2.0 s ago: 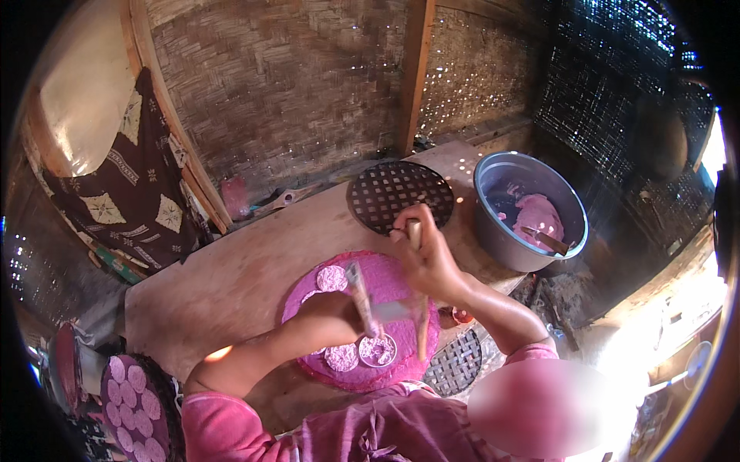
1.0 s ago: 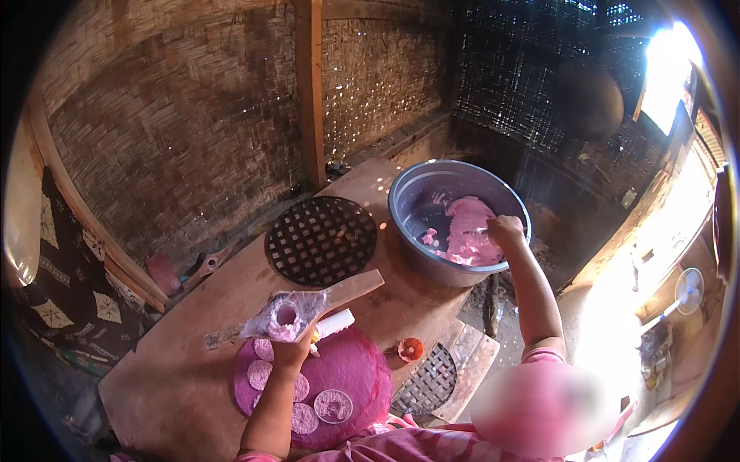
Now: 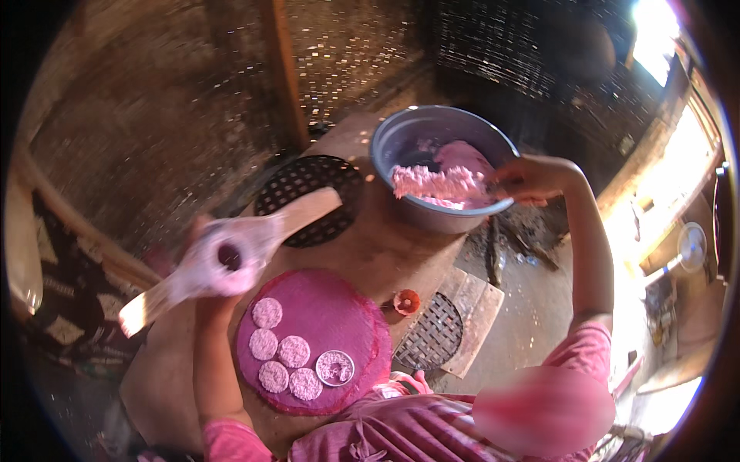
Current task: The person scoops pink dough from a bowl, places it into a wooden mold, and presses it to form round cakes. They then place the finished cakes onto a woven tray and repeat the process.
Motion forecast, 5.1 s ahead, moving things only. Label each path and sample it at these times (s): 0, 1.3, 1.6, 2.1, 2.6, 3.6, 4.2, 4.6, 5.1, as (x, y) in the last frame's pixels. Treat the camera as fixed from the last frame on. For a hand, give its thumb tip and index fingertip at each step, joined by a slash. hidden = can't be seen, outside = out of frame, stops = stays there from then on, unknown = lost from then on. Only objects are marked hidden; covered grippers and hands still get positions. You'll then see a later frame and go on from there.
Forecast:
wooden dough press mold with brass tube: (229, 256) (222, 289) (241, 296) (223, 251) (231, 241) (198, 290) (285, 369) (316, 365) (311, 400)
wooden press plunger: hidden hidden hidden hidden hidden (319, 341) (314, 380) (311, 368) (328, 359)
dough knife: (462, 186) (201, 360) (223, 361) (198, 304) (258, 305) (472, 207) stops
scoop of pink dough: (437, 182) (239, 299) (247, 320) (221, 264) (250, 260) hidden hidden hidden hidden
left hand: (242, 240)/(236, 236) (237, 284)/(219, 278) (251, 292)/(226, 284) (230, 243)/(222, 238) (239, 233)/(223, 232) (198, 290)/(210, 290) (323, 382)/(308, 360) (345, 385)/(337, 357) (180, 348)/(208, 258)
right hand: (497, 195)/(486, 188) (307, 295)/(287, 279) (296, 316)/(279, 301) (280, 304)/(251, 271) (305, 308)/(291, 285) (318, 290)/(272, 323) (346, 431)/(296, 340) (360, 430)/(313, 319) (425, 337)/(374, 390)

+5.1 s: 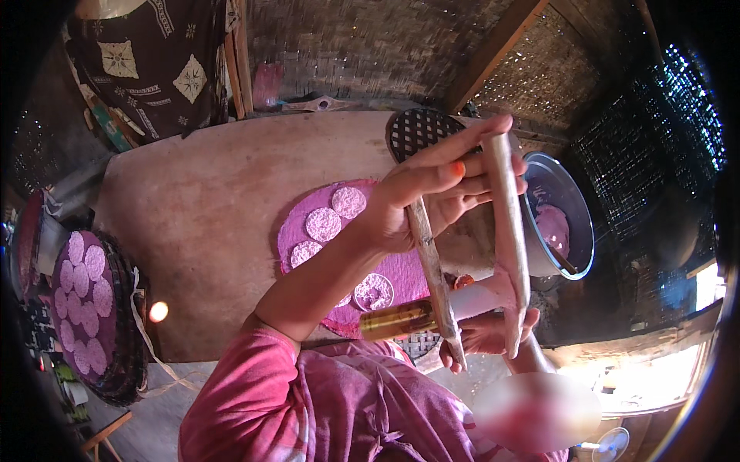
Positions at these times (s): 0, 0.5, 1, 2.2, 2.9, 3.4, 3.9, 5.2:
wooden dough press mold with brass tube: (438, 303) (397, 287) (383, 273) (349, 239) (248, 288) (366, 266) (428, 263) (411, 269)
wooden press plunger: (509, 271) (419, 262) (401, 249) (386, 229) (262, 320) (404, 246) (446, 244) (422, 254)
round ring mold: (373, 292) (373, 292) (373, 292) (373, 292) (412, 275) (409, 277) stops
left hand: (444, 154)/(498, 124) (349, 199)/(372, 204) (338, 182)/(357, 190) (272, 148)/(291, 162) (97, 221)/(130, 290) (295, 121)/(342, 151) (382, 169)/(400, 181) (370, 184)/(384, 198)
right hand: (534, 309)/(449, 331) (441, 286)/(423, 302) (422, 278)/(410, 297) (397, 291)/(393, 283) (430, 269)/(433, 272) (453, 282)/(414, 282) (468, 250)/(444, 283) (444, 266)/(437, 295)

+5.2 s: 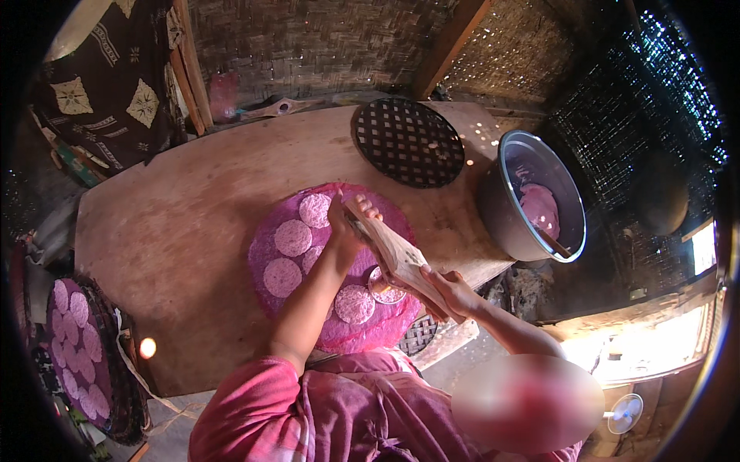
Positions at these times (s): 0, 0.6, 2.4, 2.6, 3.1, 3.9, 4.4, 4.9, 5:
wooden dough press mold with brass tube: (391, 275) (396, 274) (280, 323) (278, 315) (283, 314) (365, 241) (359, 240) (369, 260) (364, 261)
wooden press plunger: (401, 258) (405, 252) (288, 352) (287, 345) (292, 342) (372, 221) (365, 217) (377, 238) (372, 238)
round ring mold: (386, 285) (386, 285) (387, 287) (387, 283) (361, 249) (359, 255) stops
left hand: (338, 188)/(354, 201) (336, 175)/(345, 192) (101, 280)/(153, 343) (100, 273)/(154, 337) (103, 263)/(158, 327) (266, 170)/(294, 181) (278, 170)/(297, 183) (292, 191)/(308, 203) (286, 190)/(303, 202)
right hand: (425, 268)/(422, 299) (441, 250)/(414, 280) (389, 306)/(389, 263) (388, 306)/(390, 259) (369, 271)/(365, 225) (395, 216)/(402, 256) (388, 216)/(402, 249) (400, 236)/(422, 270) (395, 238)/(416, 272)

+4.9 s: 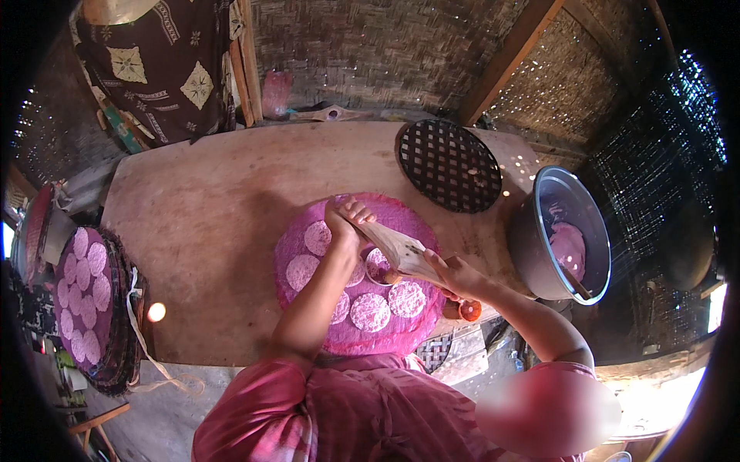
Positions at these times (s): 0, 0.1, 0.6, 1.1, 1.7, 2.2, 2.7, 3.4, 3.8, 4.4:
wooden dough press mold with brass tube: (393, 271) (388, 272) (385, 245) (378, 304) (408, 252) (376, 193) (401, 125) (454, 145) (392, 121) (387, 136)
wooden press plunger: (405, 252) (399, 251) (395, 226) (376, 284) (427, 337) (512, 203) (415, 180) hidden hidden hidden
dough knife: (576, 283) (576, 283) (576, 283) (576, 283) (576, 283) (576, 283) (560, 264) (523, 138) (488, 179) (489, 212)
scoop of pink dough: hidden hidden hidden hidden hidden hidden (549, 262) (480, 125) (428, 119) (435, 161)
left hand: (330, 193)/(343, 207) (324, 192)/(339, 206) (317, 158)/(335, 174) (412, 303)/(422, 280) (410, 323)/(425, 313) (398, 206)/(395, 173) (423, 150)/(417, 126) (475, 151)/(472, 139) (406, 120)/(396, 112) (396, 133)/(385, 116)
right hand: (427, 253)/(443, 290) (422, 254)/(437, 292) (418, 231)/(430, 263) (429, 284)/(443, 281) (398, 339)/(378, 318) (573, 196)/(574, 194) (568, 274)/(568, 270) (483, 205)/(505, 170) (473, 221)/(475, 192) (485, 229)/(463, 218)

